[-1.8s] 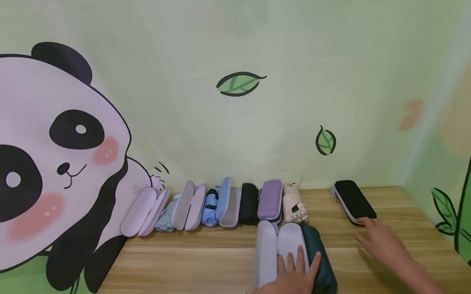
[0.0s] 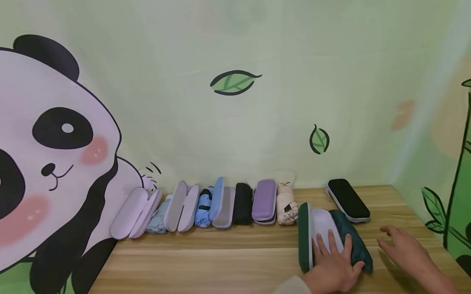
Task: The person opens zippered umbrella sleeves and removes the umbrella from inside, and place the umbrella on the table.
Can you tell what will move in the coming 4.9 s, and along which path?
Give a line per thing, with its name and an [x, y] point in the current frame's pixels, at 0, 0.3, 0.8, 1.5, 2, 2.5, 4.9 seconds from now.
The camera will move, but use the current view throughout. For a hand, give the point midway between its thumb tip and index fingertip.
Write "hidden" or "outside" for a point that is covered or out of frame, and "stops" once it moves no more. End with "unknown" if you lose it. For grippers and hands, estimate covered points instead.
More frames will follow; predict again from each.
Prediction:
dark green umbrella case with grey lining: [319, 239] [315, 227] [313, 216] [312, 206] stops
dark green folded umbrella: [352, 239] [343, 226] [341, 216] [338, 205] [337, 201] stops
black umbrella case with grey zipper: [348, 200] [348, 200] [350, 200] [355, 200] [358, 200] [358, 200] [365, 214]
left hand: [345, 239] [335, 227] [331, 217] [329, 206] [328, 201] [328, 201] [363, 229]
right hand: [365, 228] [366, 229] [361, 228] [357, 225] [358, 224] [358, 227] [378, 241]

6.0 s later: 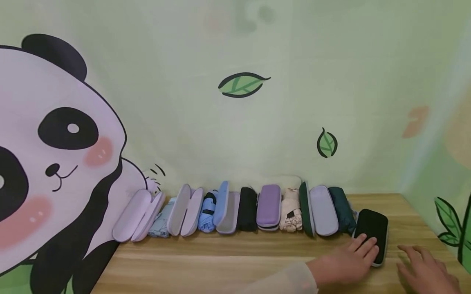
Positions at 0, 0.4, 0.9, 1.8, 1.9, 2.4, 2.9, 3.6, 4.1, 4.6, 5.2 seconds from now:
black umbrella case with grey zipper: [370, 237] [367, 247] [349, 266] [327, 274] [322, 277] [308, 284] [306, 286] [306, 284] [303, 281] [294, 278] [286, 265]
left hand: [360, 249] [355, 264] [328, 282] [319, 273] [312, 276] [298, 282] [296, 285] [294, 283] [293, 281] [288, 275] [282, 262]
right hand: [383, 250] [384, 249] [375, 246] [338, 243] [333, 248] [319, 256] [319, 258] [316, 254] [321, 251] [315, 246] [308, 250]

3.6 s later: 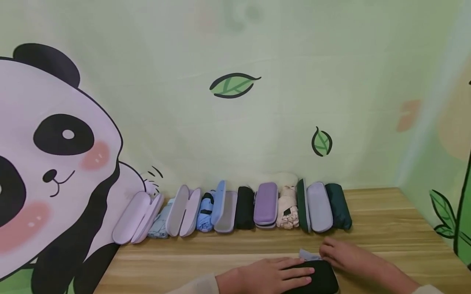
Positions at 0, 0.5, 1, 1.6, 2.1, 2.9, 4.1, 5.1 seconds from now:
black umbrella case with grey zipper: [302, 280] [300, 277] [291, 275] [284, 262] [281, 259] [280, 271] [272, 263] [277, 258]
left hand: [292, 280] [291, 277] [285, 272] [279, 259] [282, 256] [287, 274] [286, 266] [275, 249]
right hand: [313, 250] [318, 248] [312, 243] [305, 246] [290, 253] [289, 257] [297, 262] [300, 248]

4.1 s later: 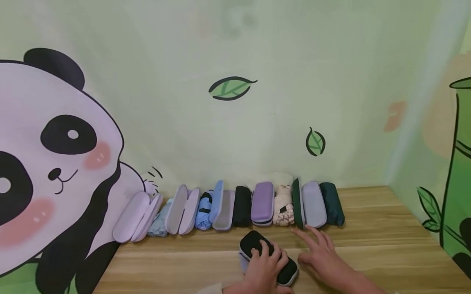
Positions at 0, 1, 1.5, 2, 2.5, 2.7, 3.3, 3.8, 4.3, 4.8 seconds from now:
black umbrella case with grey zipper: [269, 258] [273, 253] [274, 246] [273, 243] [272, 245] [271, 244] stops
left hand: [282, 261] [272, 245] [275, 238] [276, 235] [269, 242] [263, 246] [263, 244] [261, 242] [262, 240] [273, 228]
right hand: [293, 257] [295, 243] [297, 245] [291, 249] [290, 247] [288, 246] [271, 250] [262, 255] [264, 248] [281, 216]

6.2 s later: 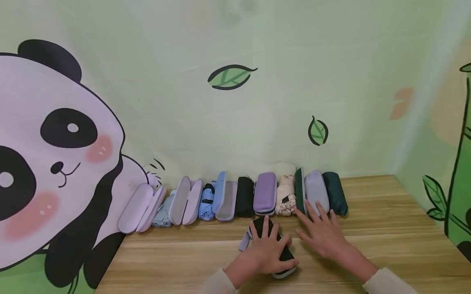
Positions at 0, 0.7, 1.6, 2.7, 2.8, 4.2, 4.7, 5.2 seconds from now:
black umbrella case with grey zipper: [273, 247] [266, 251] [266, 248] [267, 247] [266, 247] [258, 250] stops
left hand: [287, 244] [275, 253] [270, 236] [251, 218] [246, 219] [251, 247] stops
right hand: [288, 213] [284, 223] [277, 219] [276, 219] [276, 219] [265, 222] [263, 226] [259, 229]

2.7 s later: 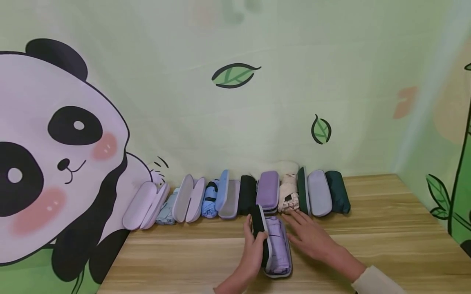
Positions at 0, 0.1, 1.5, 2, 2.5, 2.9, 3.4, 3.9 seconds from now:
black umbrella case with grey zipper: [270, 244] [269, 244] [261, 248] [260, 248] [260, 249] [259, 250] [261, 249] hidden
lavender folded umbrella with black lines: [277, 246] [277, 246] [277, 246] [274, 246] [274, 247] [274, 247] [276, 245] [301, 230]
left hand: [254, 216] [249, 217] [254, 245] stops
right hand: [279, 217] [279, 217] [268, 220] [266, 224] [262, 227] [264, 229] [263, 229] [284, 216]

